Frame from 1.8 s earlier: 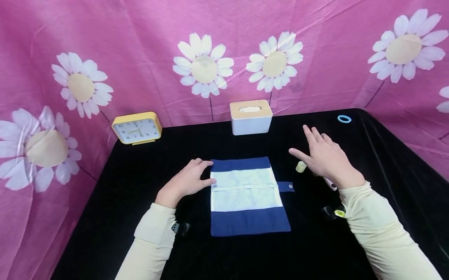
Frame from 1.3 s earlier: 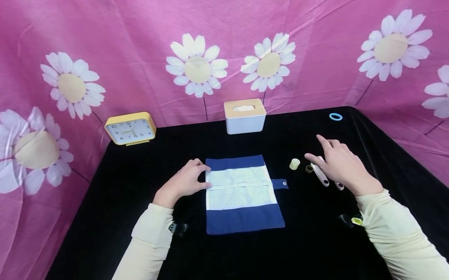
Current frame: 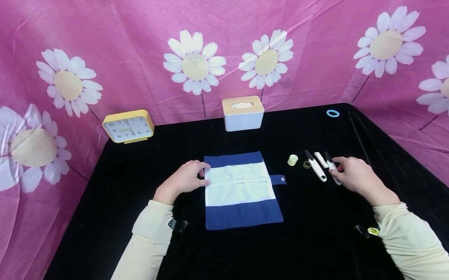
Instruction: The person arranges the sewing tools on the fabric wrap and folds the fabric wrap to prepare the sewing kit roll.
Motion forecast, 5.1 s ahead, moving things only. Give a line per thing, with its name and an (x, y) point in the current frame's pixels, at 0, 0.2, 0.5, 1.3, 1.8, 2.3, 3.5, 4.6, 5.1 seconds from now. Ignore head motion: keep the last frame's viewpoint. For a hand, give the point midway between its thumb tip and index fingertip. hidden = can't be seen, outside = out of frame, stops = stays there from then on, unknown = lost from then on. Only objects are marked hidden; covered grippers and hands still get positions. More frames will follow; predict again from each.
white thread snips with black cap: (333, 168) (333, 168) (332, 165) (298, 150) (274, 152) (263, 156) (260, 160) stops
left hand: (213, 177) (213, 177) (213, 177) (213, 177) (213, 177) (213, 177) (213, 177) (213, 177) (248, 178)
right hand: (339, 165) (340, 165) (338, 162) (304, 147) (280, 150) (269, 153) (266, 155) stops

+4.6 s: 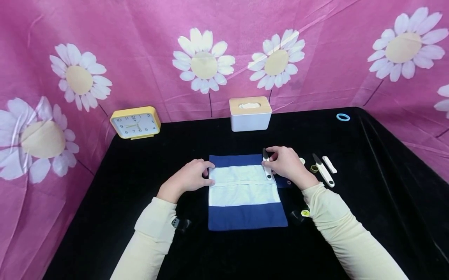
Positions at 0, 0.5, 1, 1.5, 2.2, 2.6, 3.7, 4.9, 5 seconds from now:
left hand: (218, 177) (253, 180) (269, 184) (272, 185) stops

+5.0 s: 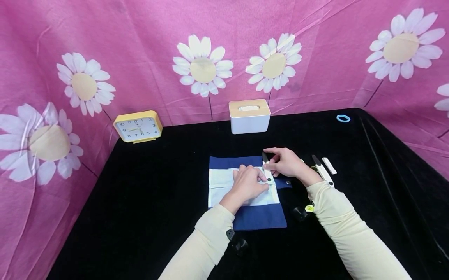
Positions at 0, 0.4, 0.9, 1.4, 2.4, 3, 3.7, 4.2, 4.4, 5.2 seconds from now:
white thread snips with black cap: (267, 168) (267, 169) (268, 171) (268, 174) (269, 182) (270, 186) stops
right hand: (271, 160) (270, 162) (271, 164) (270, 166) (271, 171) (273, 174) (274, 175) stops

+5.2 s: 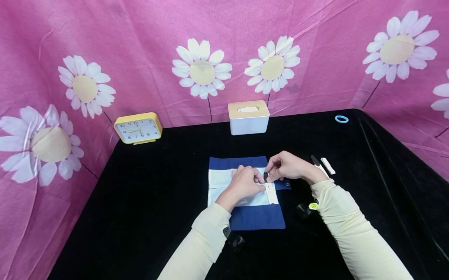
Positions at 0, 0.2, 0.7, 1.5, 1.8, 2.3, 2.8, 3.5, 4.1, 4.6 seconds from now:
left hand: (270, 188) (269, 189) (267, 188) (255, 189) stops
right hand: (273, 178) (273, 179) (273, 179) (273, 178) (273, 178) (284, 158) (322, 152) (334, 156) (331, 160) (331, 160)

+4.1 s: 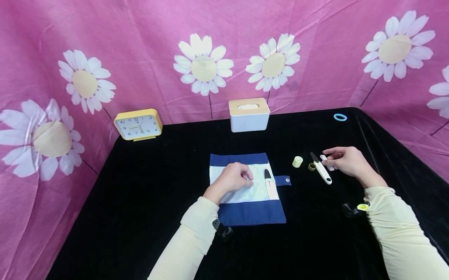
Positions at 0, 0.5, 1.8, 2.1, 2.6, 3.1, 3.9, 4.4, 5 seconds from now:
small white stick-shaped sewing tool: (327, 163) (327, 162) (298, 151) (281, 156) (263, 163) (257, 166) stops
right hand: (330, 158) (331, 158) (303, 146) (285, 152) (266, 160) (260, 163) stops

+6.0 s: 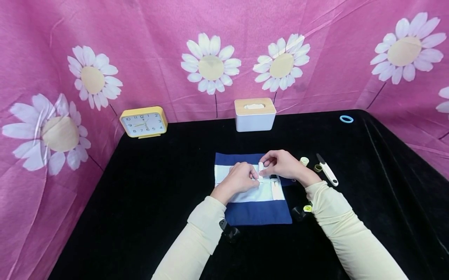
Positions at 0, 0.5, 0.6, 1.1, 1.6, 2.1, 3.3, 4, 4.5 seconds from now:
small white stick-shaped sewing tool: (262, 171) (262, 172) (262, 172) (261, 173) (260, 174) (260, 175) (260, 180) stops

